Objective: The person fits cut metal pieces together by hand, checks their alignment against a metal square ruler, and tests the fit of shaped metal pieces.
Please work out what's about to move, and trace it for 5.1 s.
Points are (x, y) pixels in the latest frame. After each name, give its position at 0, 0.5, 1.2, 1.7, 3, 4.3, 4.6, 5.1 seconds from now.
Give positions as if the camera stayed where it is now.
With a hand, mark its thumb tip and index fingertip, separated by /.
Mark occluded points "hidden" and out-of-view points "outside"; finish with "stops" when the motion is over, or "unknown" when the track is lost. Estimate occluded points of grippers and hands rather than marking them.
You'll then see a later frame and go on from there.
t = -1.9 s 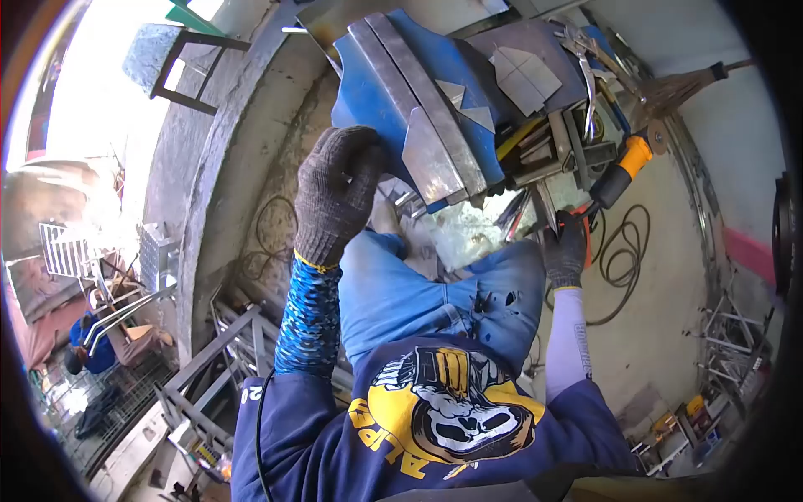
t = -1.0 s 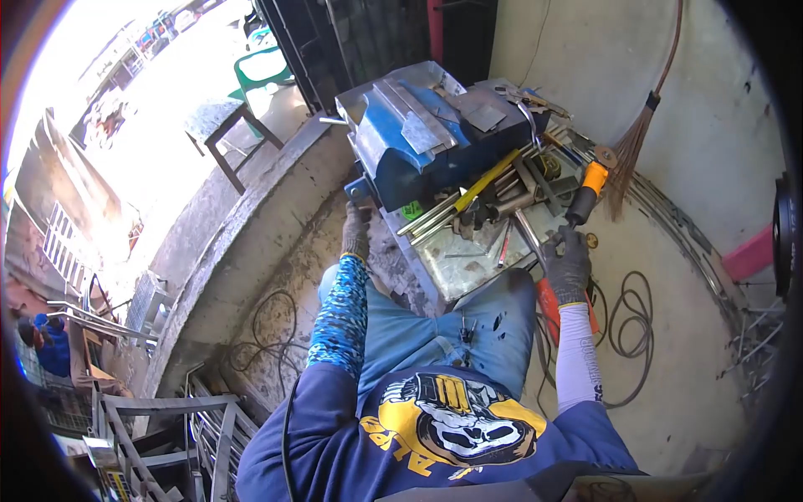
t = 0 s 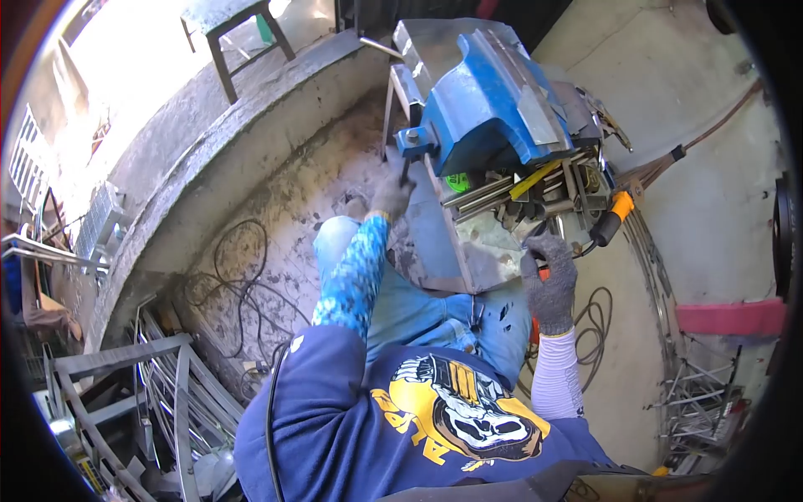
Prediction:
bent pointed metal plate: (537, 119) (537, 119) (534, 107) (575, 131) (565, 222) (567, 292) (538, 298) (516, 297)
second bent metal plate: hidden (490, 267) hidden hidden hidden hidden (567, 264) (518, 296)
steel vise handle bar: (405, 171) (434, 198) (416, 131) (441, 146) hidden hidden hidden hidden
left hand: (412, 181)/(410, 171) (458, 256)/(453, 227) (431, 191)/(436, 184) (551, 158)/(551, 130) (564, 242)/(566, 220) (536, 241)/(527, 235) (538, 256)/(543, 252) (509, 314)/(548, 261)
right hand: (527, 256)/(533, 244) (534, 252)/(540, 240) (533, 144)/(540, 134) (614, 166)/(631, 174) (599, 234)/(586, 193) (602, 292)/(583, 269) (573, 285)/(550, 271) (548, 270)/(531, 257)

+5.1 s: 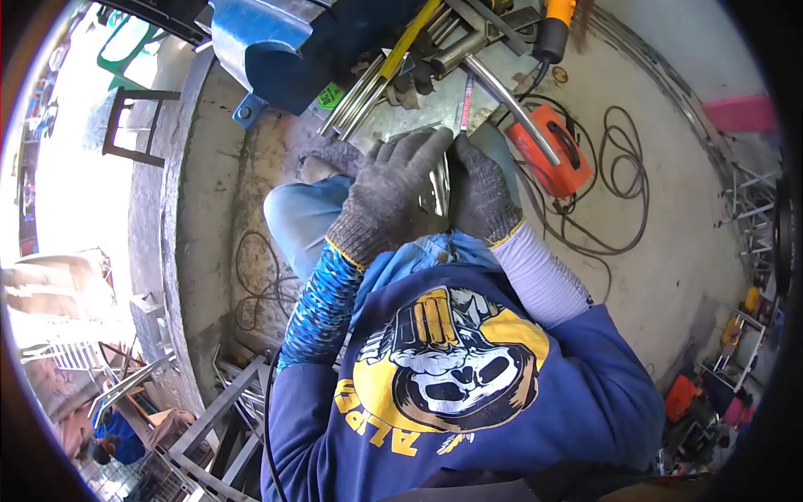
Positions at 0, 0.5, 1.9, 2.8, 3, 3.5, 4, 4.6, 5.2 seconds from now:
bent pointed metal plate: (443, 186) (446, 178) (438, 168) (421, 175) (429, 184) (418, 166) (421, 178) (425, 188) (429, 192)
second bent metal plate: (433, 188) (436, 177) (404, 156) (380, 175) (385, 183) (392, 167) (403, 176) (416, 188) (417, 198)
left hand: (438, 212)/(443, 127) (445, 222)/(441, 124) (406, 168)/(403, 157) (389, 184)/(385, 170) (390, 189)/(384, 171) (401, 186)/(383, 146) (427, 220)/(416, 137) (433, 220)/(421, 131) (427, 231)/(419, 137)
right hand: (457, 136)/(424, 133) (464, 156)/(433, 139) (418, 212)/(408, 109) (414, 179)/(414, 156) (424, 221)/(416, 181) (418, 181)/(408, 164) (412, 194)/(420, 191) (443, 170)/(420, 169) (433, 178)/(414, 174)

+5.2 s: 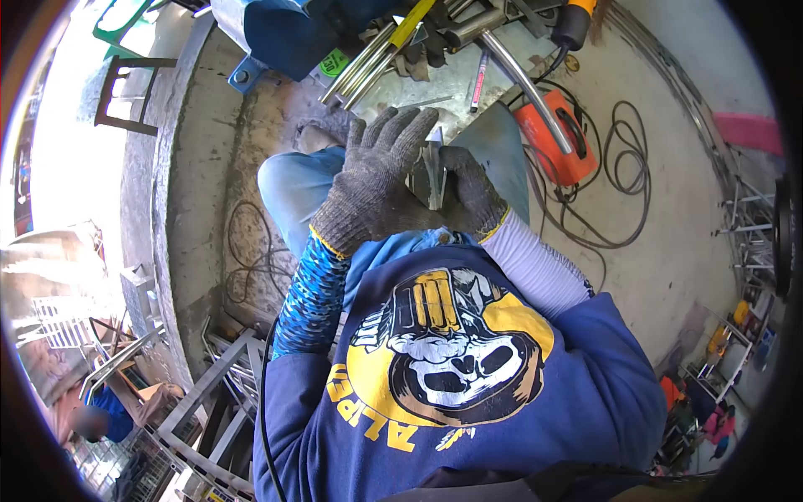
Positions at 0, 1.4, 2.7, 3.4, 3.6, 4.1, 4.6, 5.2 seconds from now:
bent pointed metal plate: (435, 169) (493, 159) hidden (475, 173) (475, 165) (489, 141) (531, 145) (566, 165)
second bent metal plate: (423, 176) hidden hidden (467, 162) (467, 157) (453, 125) hidden hidden
left hand: (431, 211)/(430, 110) (497, 178)/(510, 98) (480, 198)/(475, 112) (478, 195)/(473, 108) (482, 191)/(475, 105) (482, 170)/(427, 77) (472, 135)/(455, 73) (511, 17)/outside
right hand: (442, 155)/(420, 150) (501, 145)/(477, 116) (469, 146)/(455, 129) (473, 143)/(457, 120) (472, 146)/(458, 120) (508, 125)/(481, 107) (555, 139)/(525, 125) (584, 168)/(564, 143)

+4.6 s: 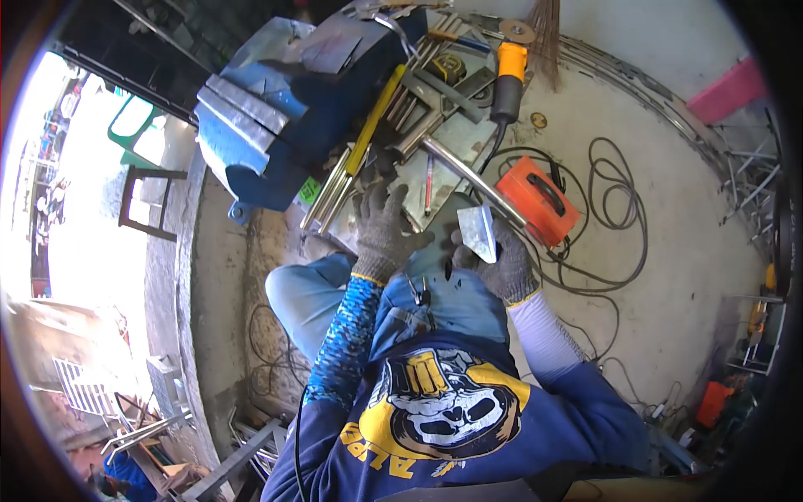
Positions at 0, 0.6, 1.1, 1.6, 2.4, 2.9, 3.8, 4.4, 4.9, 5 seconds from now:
bent pointed metal plate: (477, 233) (511, 242) (518, 234) (559, 172) (492, 211) (460, 229) (329, 279) (321, 278) stops
metal try square: (447, 93) (464, 104) (469, 85) (451, 119) (438, 335) (374, 252) (275, 262) (279, 241) stops
left hand: (428, 236)/(401, 186) (448, 111)/(439, 85) (446, 98)/(447, 85) (421, 133)/(418, 118) (408, 319)/(421, 258) (340, 392)/(341, 385) (278, 264)/(279, 255) (273, 237)/(277, 218) (280, 250)/(278, 228) (279, 249)/(276, 228)
right hand: (497, 221)/(469, 216) (528, 239)/(508, 221) (538, 231)/(517, 214) (578, 175)/(556, 152) (485, 291)/(478, 250) (489, 270)/(456, 260) (331, 236)/(297, 244) (320, 238)/(276, 256) (311, 242)/(274, 255) (311, 242)/(274, 255)

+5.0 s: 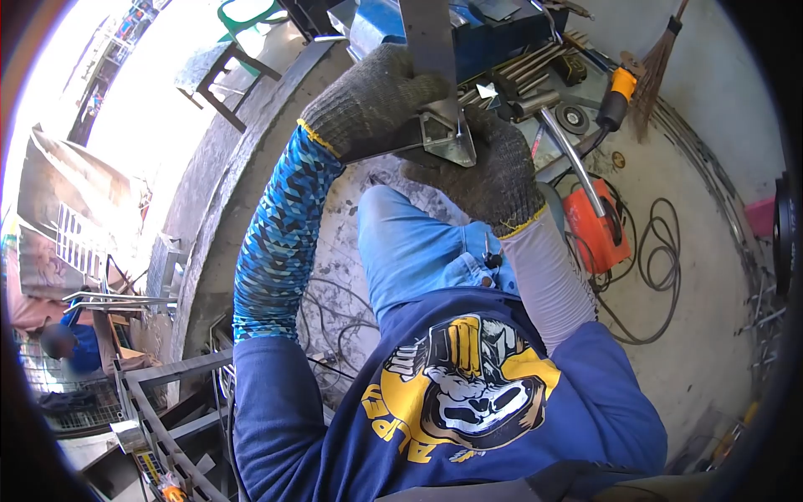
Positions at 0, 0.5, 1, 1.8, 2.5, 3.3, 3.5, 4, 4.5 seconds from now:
bent pointed metal plate: (457, 143) (457, 145) (449, 153) (430, 268) (435, 266) (427, 254) stops
metal try square: (434, 94) (438, 94) (441, 41) (404, 235) (410, 222) (375, 268) (374, 261) (374, 263) (380, 264)
left hand: (444, 93)/(436, 85) (440, 102)/(439, 89) (438, 129)/(441, 114) (421, 270)/(419, 260) (413, 279)/(412, 270) (411, 294)/(408, 281) (409, 290)/(405, 283) (411, 294)/(406, 277) (413, 296)/(409, 279)
right hand: (471, 104)/(429, 101) (475, 104)/(425, 101) (470, 117)/(430, 101) (419, 257)/(405, 247) (429, 275)/(415, 255) (428, 269)/(424, 258) (434, 265)/(415, 243) (427, 256)/(423, 253) (426, 257)/(410, 234)

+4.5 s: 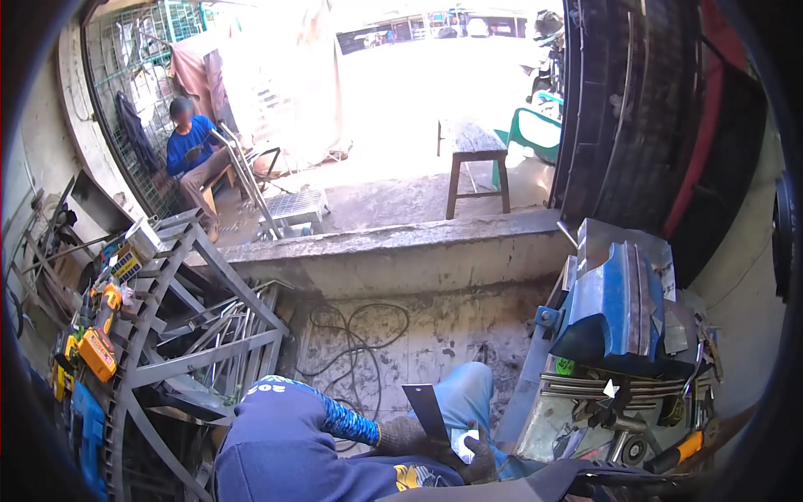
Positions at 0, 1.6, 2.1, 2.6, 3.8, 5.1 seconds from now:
right hand: (460, 448)/(468, 424) (441, 459)/(459, 443) (442, 459)/(460, 447) (444, 458)/(461, 446) (467, 446)/(472, 425) (488, 439)/(480, 422)

